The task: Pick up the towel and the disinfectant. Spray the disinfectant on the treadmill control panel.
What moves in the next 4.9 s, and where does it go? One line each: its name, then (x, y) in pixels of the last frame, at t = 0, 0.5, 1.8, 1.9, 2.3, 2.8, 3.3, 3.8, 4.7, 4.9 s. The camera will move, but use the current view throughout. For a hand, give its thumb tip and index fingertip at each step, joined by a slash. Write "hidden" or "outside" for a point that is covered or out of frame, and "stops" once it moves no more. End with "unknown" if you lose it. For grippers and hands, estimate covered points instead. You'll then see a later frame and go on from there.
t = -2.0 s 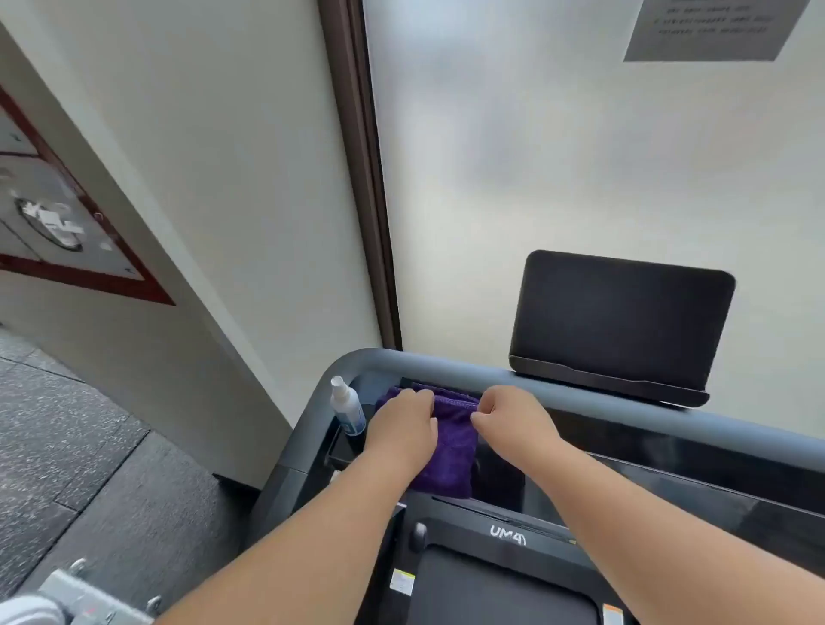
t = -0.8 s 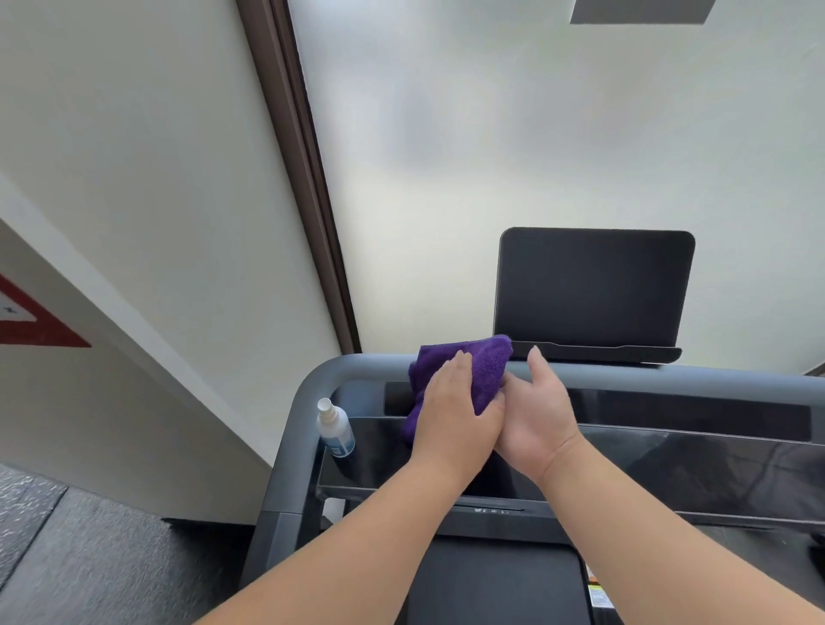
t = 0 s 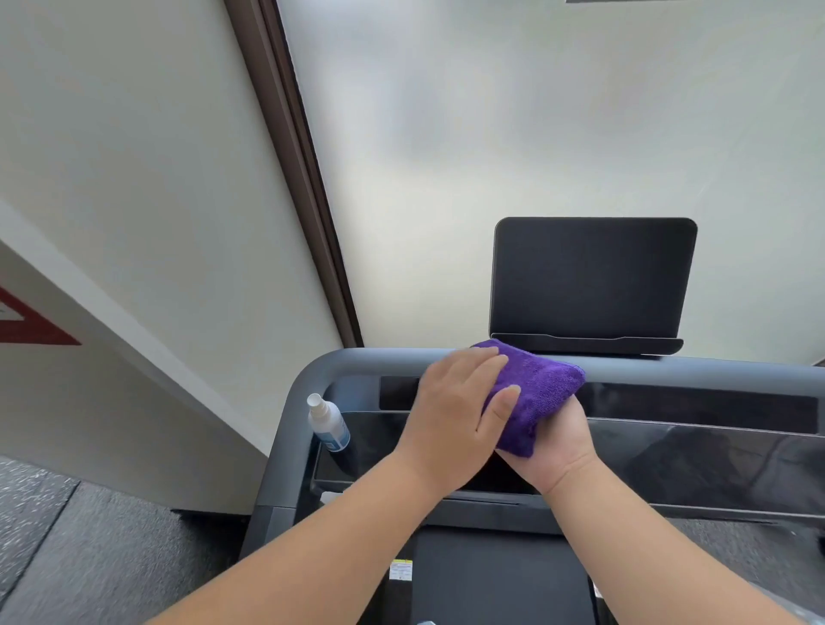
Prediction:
purple towel: (528, 390) (492, 396) (627, 425) (675, 442) outside outside outside outside outside outside
small white spray bottle with blue label: (327, 424) (325, 416) (504, 376) (541, 379) (678, 415) (695, 408) (690, 410) (706, 405) (798, 481) (821, 501)
left hand: (506, 380)/(496, 359) (342, 393)/(314, 374) (522, 344)/(541, 351) (562, 349)/(572, 375) (696, 366)/(714, 368) (711, 379)/(718, 401) (725, 374)/(703, 399) (732, 398)/(749, 400) outside outside
right hand: (530, 366)/(496, 358) (541, 346)/(488, 348) (713, 390)/(632, 375) (774, 407)/(681, 387) outside outside outside outside outside outside

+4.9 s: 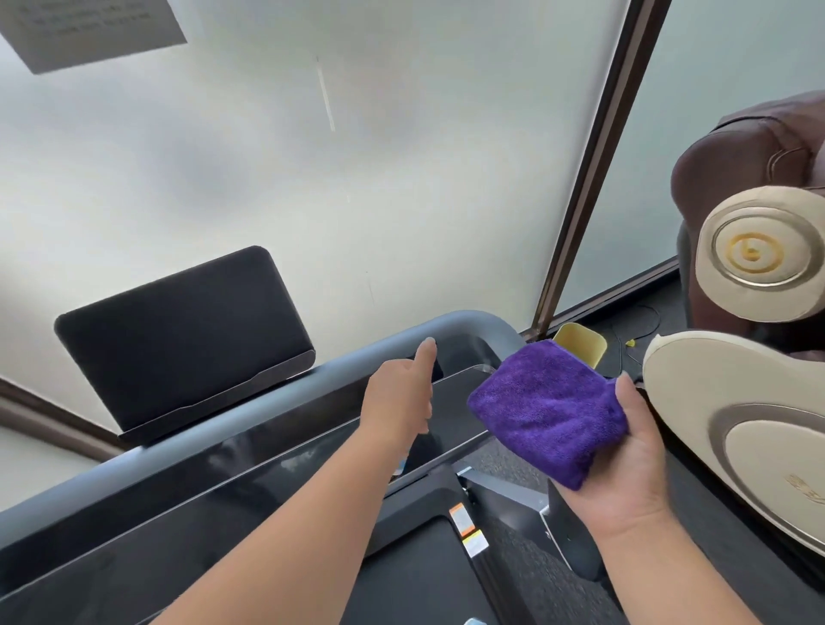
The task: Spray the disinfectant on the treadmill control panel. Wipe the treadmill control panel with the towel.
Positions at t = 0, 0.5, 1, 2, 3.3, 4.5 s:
purple towel: (548, 410) (607, 384) (605, 382) (596, 359) (419, 323) (460, 321)
small white spray bottle with blue label: (402, 457) (441, 410) (454, 394) (480, 357) (360, 358) (375, 368)
left hand: (426, 339)/(424, 396) (465, 328)/(465, 363) (476, 324)/(474, 356) (497, 359)/(484, 355) (373, 341)/(381, 363) (386, 346)/(382, 381)
right hand: (615, 376)/(569, 367) (685, 360)/(641, 342) (678, 359)/(630, 338) (621, 343)/(610, 325) (380, 349)/(389, 322) (440, 345)/(445, 309)

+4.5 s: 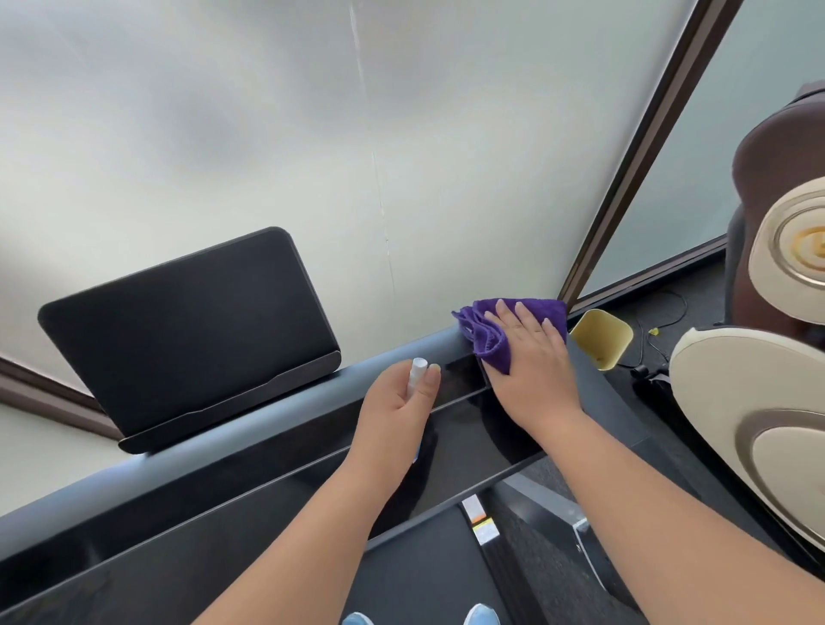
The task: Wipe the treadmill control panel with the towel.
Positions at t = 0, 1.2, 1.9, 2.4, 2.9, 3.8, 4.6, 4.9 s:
purple towel: (509, 325) (644, 351) (671, 357) (608, 370) (507, 411) (461, 424) (470, 372) (463, 331)
small white spray bottle with blue label: (416, 384) (468, 404) hidden hidden hidden hidden hidden hidden
left hand: (433, 361)/(421, 396) (471, 380)/(455, 419) (501, 408)/(478, 443) (470, 384)/(444, 427) (410, 407)/(390, 446) (376, 418)/(359, 458) (343, 425)/(326, 469) (335, 420)/(319, 463)
right hand: (485, 351)/(491, 308) (645, 333)/(648, 319) (673, 340)/(678, 330) (589, 379)/(608, 341) (456, 451)/(473, 396) (418, 465)/(438, 414) (438, 380)/(478, 354) (420, 336)/(455, 302)

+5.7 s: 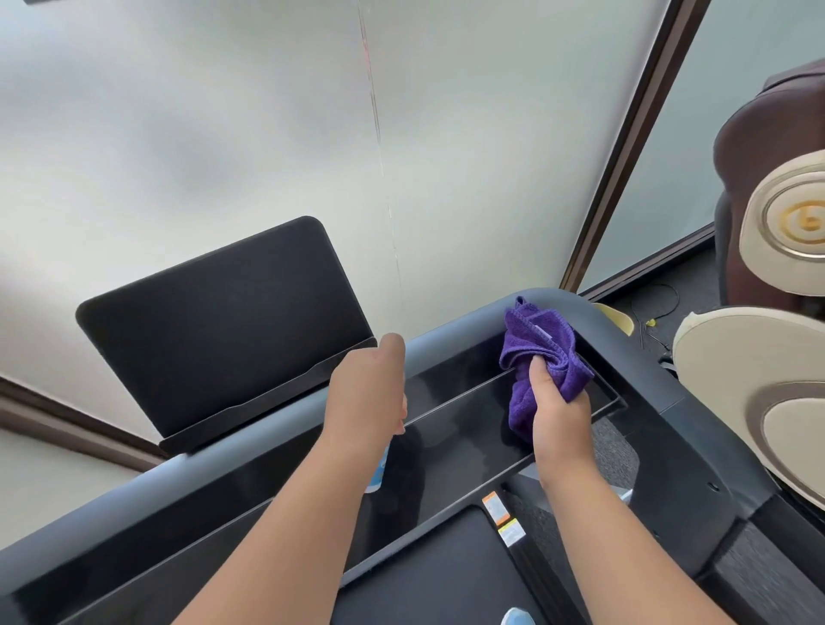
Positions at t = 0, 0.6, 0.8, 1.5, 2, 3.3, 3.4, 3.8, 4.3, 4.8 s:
purple towel: (541, 354) (537, 368) (531, 389) (462, 394) (533, 329) (454, 444) (481, 422) (467, 344) (514, 387) (435, 422)
small white spray bottle with blue label: (379, 466) (383, 492) (385, 501) (390, 532) (381, 474) hidden hidden hidden hidden hidden
left hand: (390, 356)/(390, 380) (391, 464)/(375, 502) (386, 475)/(373, 502) (384, 422)/(390, 456) (360, 403)/(372, 452) (362, 397)/(378, 449) (357, 398)/(371, 451) (309, 407)/(324, 457) (301, 413)/(315, 460) (276, 428)/(287, 481)
right hand: (537, 358)/(537, 362) (529, 368)/(526, 370) (519, 399)/(516, 415) (429, 436)/(436, 383) (495, 334)/(521, 308) (417, 497)/(420, 439) (449, 462)/(460, 407) (421, 355)/(453, 319) (475, 400)/(501, 362) (400, 466)/(412, 410)

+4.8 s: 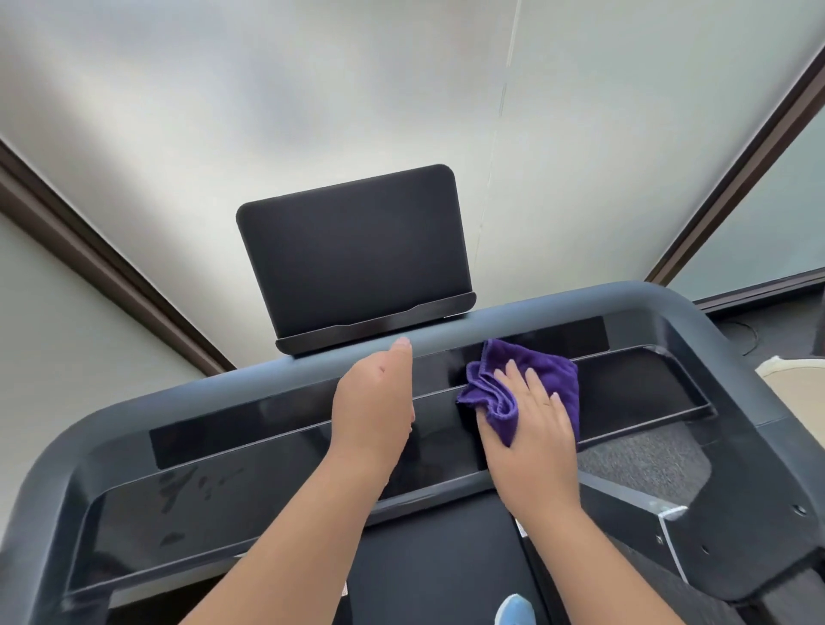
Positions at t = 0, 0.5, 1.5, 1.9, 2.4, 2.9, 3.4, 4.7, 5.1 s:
purple towel: (522, 381) (524, 385) (514, 339) (457, 425) (510, 345) (485, 418) (473, 353) (435, 419) (437, 417)
small white spray bottle with blue label: hidden (371, 452) (376, 426) (374, 442) (349, 442) (378, 449) hidden hidden hidden
left hand: (399, 343)/(394, 393) (385, 338)/(382, 355) (362, 379)/(385, 401) (356, 388)/(392, 430) (351, 413)/(379, 431) (348, 408)/(381, 447) (321, 385)/(323, 457) (294, 331)/(295, 414) (302, 324)/(308, 399)
right hand: (481, 413)/(500, 366) (481, 418)/(504, 375) (474, 331)/(514, 313) (424, 473)/(431, 415) (471, 333)/(513, 317) (462, 466)/(460, 409) (421, 344)/(461, 313) (399, 463)/(406, 407) (398, 465)/(408, 407)

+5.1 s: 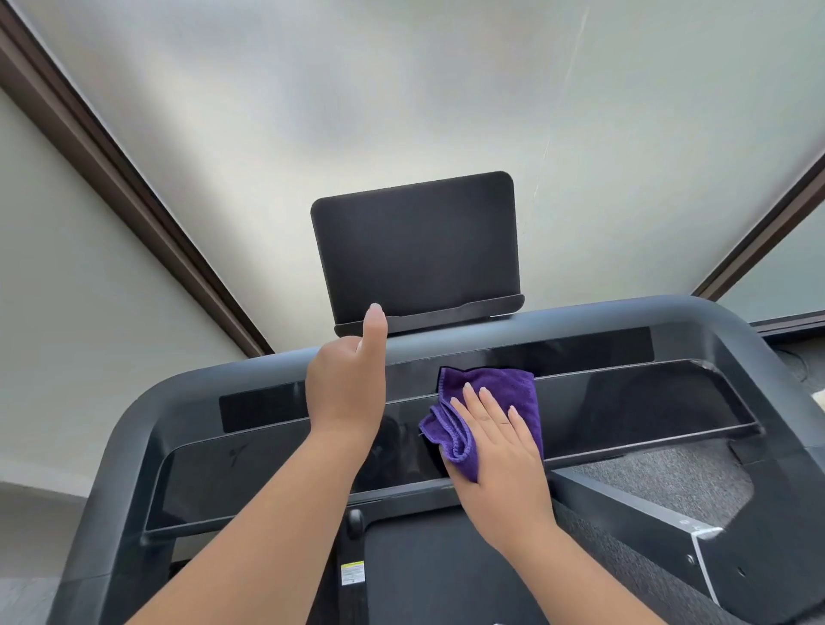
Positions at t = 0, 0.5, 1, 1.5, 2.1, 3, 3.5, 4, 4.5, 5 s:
purple towel: (482, 410) (483, 411) (486, 406) (477, 375) (458, 427) (428, 433) (325, 414) (456, 384) (350, 445) (422, 422)
left hand: (376, 309)/(369, 379) (343, 361)/(333, 428) (329, 398)/(303, 452) (263, 393)/(262, 466) (273, 395)/(278, 465) (238, 383)/(253, 454) (217, 384)/(243, 454) (198, 386)/(216, 458) (200, 399)/(213, 475) (170, 384)/(177, 455)
right hand: (443, 450)/(454, 398) (443, 458)/(455, 399) (455, 435)/(467, 390) (435, 357)/(472, 339) (426, 453)/(444, 404) (394, 470)/(409, 413) (286, 460)/(290, 398) (411, 360)/(450, 342) (323, 502)/(326, 438) (385, 474)/(400, 410)

